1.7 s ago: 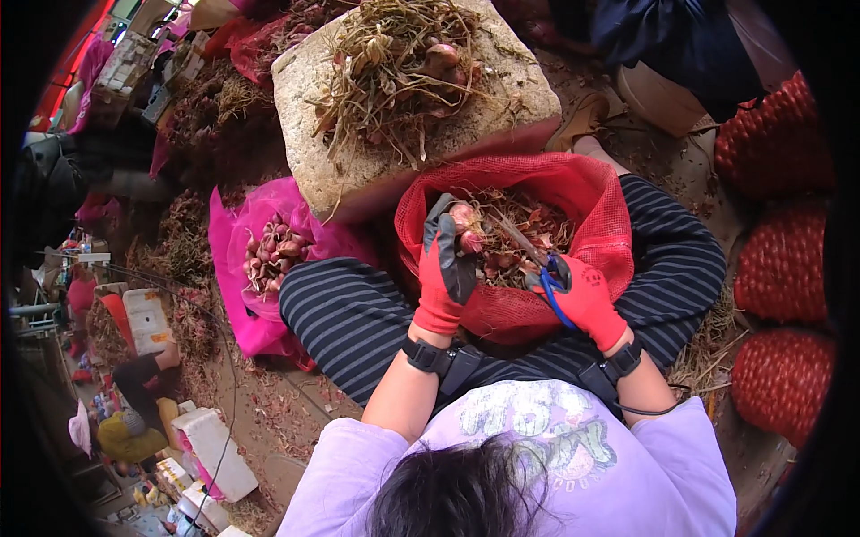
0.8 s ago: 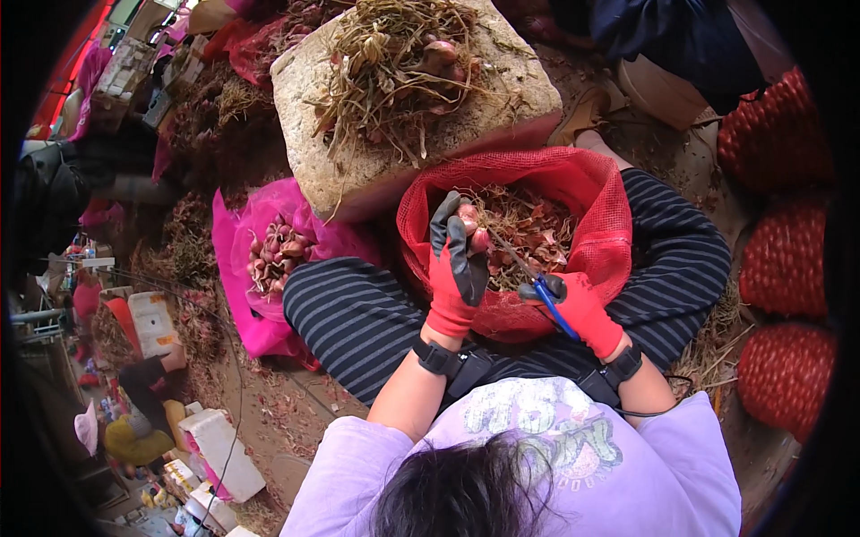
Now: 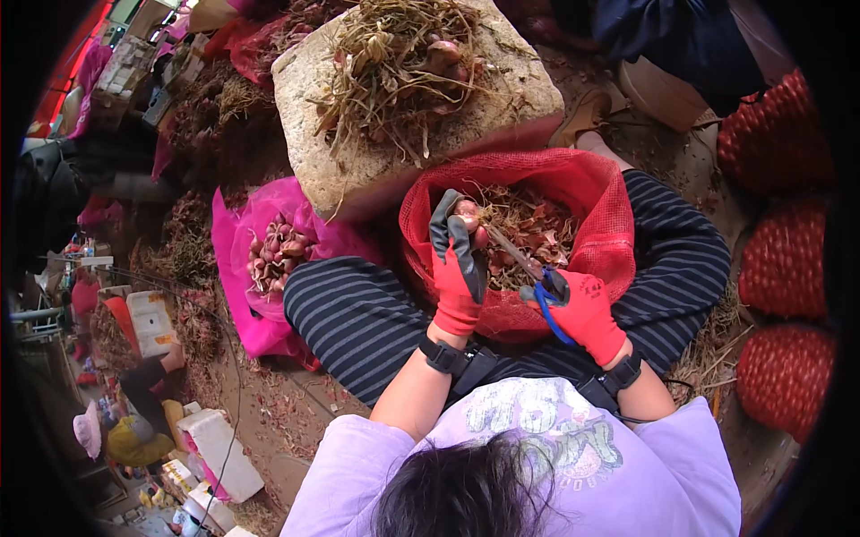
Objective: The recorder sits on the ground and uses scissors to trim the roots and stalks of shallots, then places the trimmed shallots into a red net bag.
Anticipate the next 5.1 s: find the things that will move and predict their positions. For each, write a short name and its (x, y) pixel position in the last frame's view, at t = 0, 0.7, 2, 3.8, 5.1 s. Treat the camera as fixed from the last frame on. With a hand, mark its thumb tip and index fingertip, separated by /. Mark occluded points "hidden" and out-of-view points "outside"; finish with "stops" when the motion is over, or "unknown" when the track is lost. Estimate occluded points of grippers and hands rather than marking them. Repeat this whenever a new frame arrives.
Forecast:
blue-handled scissors: (535, 273) (554, 253) (548, 271) (557, 275) (566, 292)
small pink shallot cluster: (470, 223) (469, 227) (479, 232) (490, 238) (501, 235)
left hand: (454, 221)/(456, 196) (442, 213)/(467, 207) (458, 211)/(486, 210) (463, 219)/(489, 215) (512, 259)/(504, 225)
right hand: (530, 294)/(546, 288) (548, 279)/(555, 263) (547, 298)/(559, 272) (557, 302)/(579, 279) (563, 317)/(567, 322)

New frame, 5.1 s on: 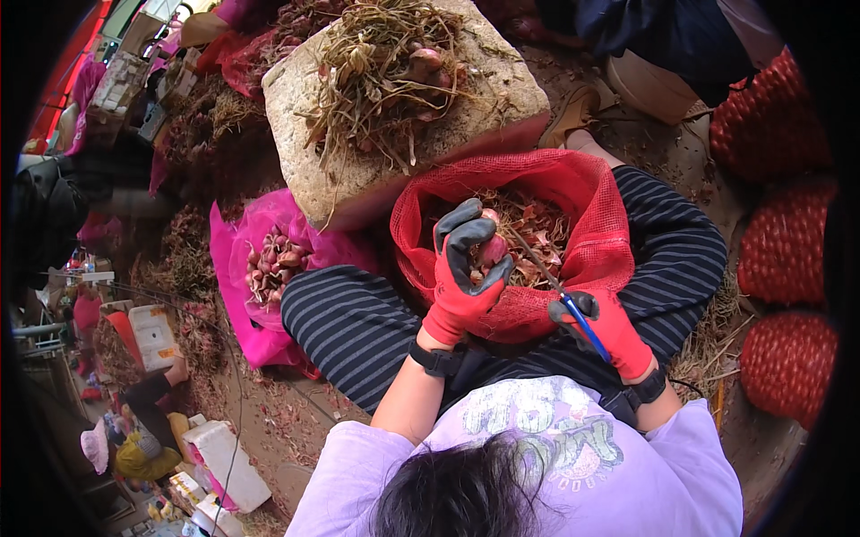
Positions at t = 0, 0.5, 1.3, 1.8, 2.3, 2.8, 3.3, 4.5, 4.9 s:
blue-handled scissors: (559, 291) (557, 293) (510, 236) (518, 217) (560, 213) (487, 261) (530, 224) (555, 210) (487, 252)
left hand: (503, 261)/(492, 227) (507, 259)/(492, 229) (493, 237)/(502, 235) (472, 225)/(497, 217) (476, 228)/(497, 233) (492, 245)/(507, 245) (480, 227)/(509, 250) (476, 220)/(504, 235) (483, 232)/(506, 230)
right hand: (556, 316)/(562, 321) (555, 318)/(557, 311) (508, 253)/(520, 229) (514, 248)/(524, 222) (544, 237)/(542, 223) (508, 261)/(510, 233) (525, 246)/(529, 212) (536, 248)/(541, 222) (509, 267)/(514, 238)

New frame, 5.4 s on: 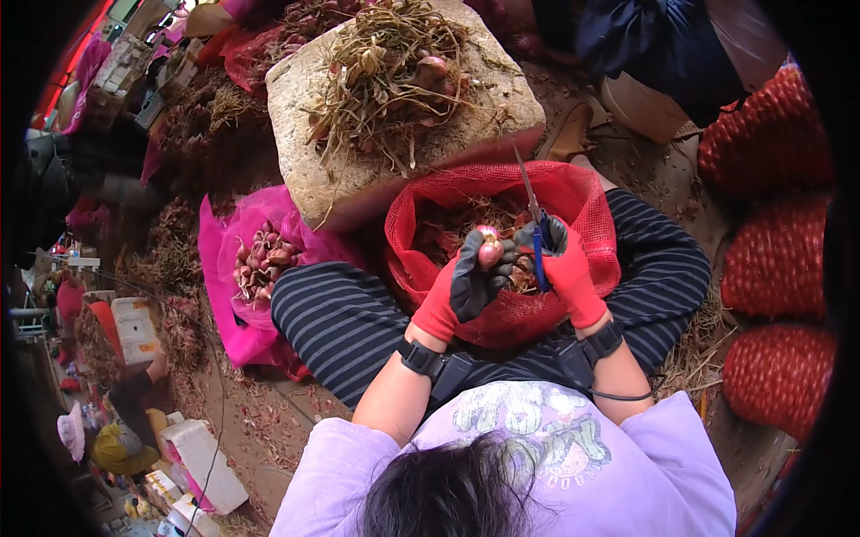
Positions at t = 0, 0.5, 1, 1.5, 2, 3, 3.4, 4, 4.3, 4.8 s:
blue-handled scissors: (535, 217) (557, 209) (549, 216) (548, 214) (557, 220) (505, 242) (546, 214) (531, 218) (542, 209) (518, 211)
small pink shallot cluster: (489, 246) (519, 239) (512, 246) (504, 226) (510, 225) (500, 267) (514, 246) (504, 244) (497, 256) (508, 269)
left hand: (479, 232)/(499, 242) (475, 240)/(486, 230) (492, 242)/(505, 235) (499, 251)/(492, 226) (502, 261)/(501, 242) (487, 288)/(488, 259) (487, 283)/(485, 258) (497, 249)/(500, 231) (480, 245)/(498, 245) (498, 273)/(496, 259)
right hand: (525, 243)/(525, 223) (536, 240)/(524, 231) (530, 243)/(525, 225) (512, 241)/(525, 225) (523, 240)/(532, 228) (505, 280)/(493, 254) (530, 235)/(516, 239) (534, 239)/(520, 235) (517, 254)/(518, 220) (504, 248)/(509, 235)

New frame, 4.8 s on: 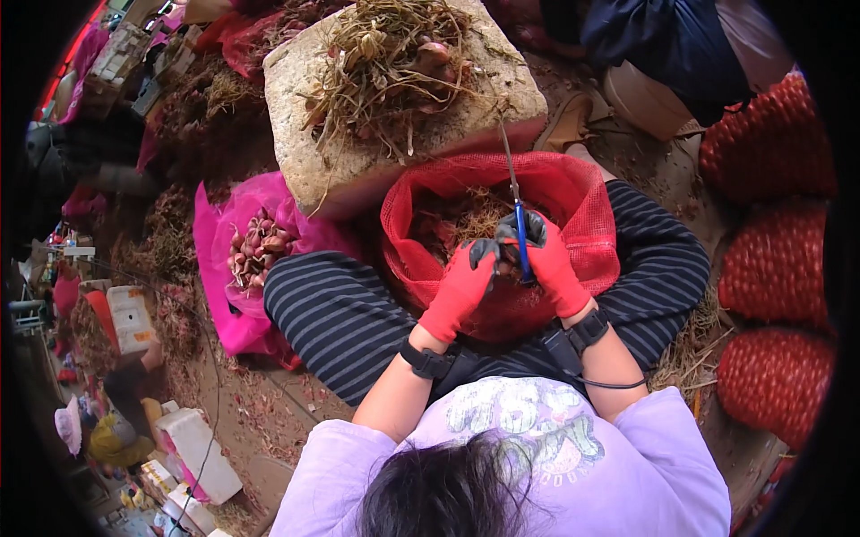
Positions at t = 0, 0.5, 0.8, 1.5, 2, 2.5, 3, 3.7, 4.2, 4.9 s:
blue-handled scissors: (517, 201) (515, 207) (518, 205) (548, 198) (548, 188) (319, 162) (516, 197) (512, 211) (536, 258) (534, 271)
small pink shallot cluster: (505, 260) (509, 254) (511, 250) (513, 239) (457, 208) (476, 217) (487, 240) (501, 241) (475, 252) (478, 262)
single pink shallot bulb: hidden hidden hidden hidden (533, 231) (288, 227) hidden hidden hidden hidden
left hand: (495, 264)/(493, 249) (502, 269)/(497, 250) (508, 284)/(507, 251) (513, 264)/(515, 255) (443, 222)/(445, 220) (437, 237)/(446, 222) (478, 239)/(476, 233) (496, 253)/(492, 222) (475, 250)/(478, 249) (480, 275)/(483, 265)
right hand: (502, 239)/(507, 226) (507, 236)/(509, 230) (508, 233)/(513, 231) (527, 210)/(522, 211) (550, 205)/(531, 201) (316, 209)/(319, 172) (500, 227)/(498, 219) (509, 228)/(501, 230) (540, 300)/(557, 263) (536, 299)/(551, 283)

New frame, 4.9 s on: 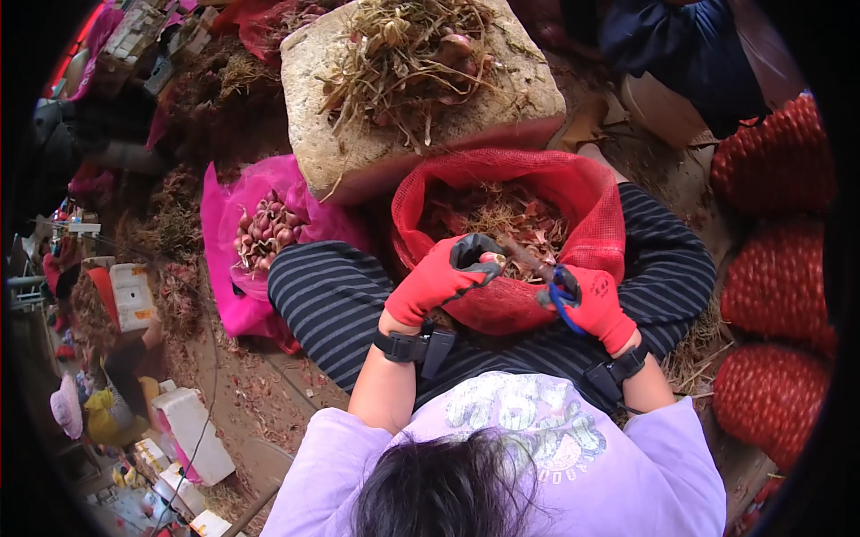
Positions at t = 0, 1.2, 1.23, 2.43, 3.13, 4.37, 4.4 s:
blue-handled scissors: (546, 273) (566, 232) (567, 234) (562, 182) (438, 168) (516, 191) (525, 193)
bundle of shallots with dry stalks: (408, 64) (418, 52) (418, 53) (418, 80) stops
brown shallot cluster with roots: hidden hidden hidden (388, 125) (321, 162) (457, 207) (479, 214)
left hand: (493, 272)/(496, 262) (374, 49)/(366, 32) (372, 49)/(367, 35) (381, 111)/(365, 97) (309, 137)/(327, 123) (422, 193)/(454, 180) (449, 201)/(481, 192)
right hand: (546, 300)/(561, 285) (563, 261)/(576, 241) (563, 261)/(576, 242) (553, 218)/(561, 197) (448, 189)/(454, 199) (506, 228)/(500, 210) (511, 230)/(505, 208)

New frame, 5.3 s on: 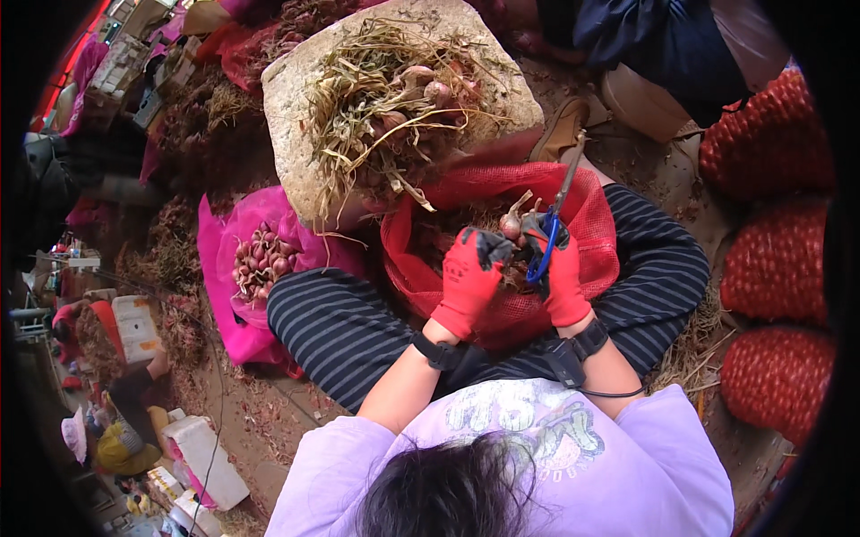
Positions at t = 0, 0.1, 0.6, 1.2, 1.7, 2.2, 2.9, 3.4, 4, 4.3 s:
blue-handled scissors: (555, 212) (564, 210) (555, 210) (544, 226) (550, 208) (536, 219) (495, 231) (523, 206) (520, 210) (542, 195)
brown shallot cluster with roots: (516, 231) (521, 227) (515, 244) (515, 248) (512, 224) (506, 239) (483, 232) (499, 217) (499, 219) (508, 208)
left hand: (498, 248)/(492, 243) (499, 251)/(493, 248) (493, 238)/(494, 227) (493, 250)/(497, 244) (505, 236)/(495, 213) (483, 246)/(479, 231) (483, 244)/(479, 223) (489, 227)/(479, 210) (490, 225)/(484, 207) (505, 238)/(494, 219)
right hand: (532, 229)/(530, 217) (543, 228)/(538, 218) (526, 238)/(522, 220) (523, 248)/(529, 218) (531, 226)/(534, 208) (509, 253)/(520, 222) (499, 243)/(510, 221) (503, 226)/(517, 208) (509, 236)/(521, 215) (524, 204)/(518, 197)

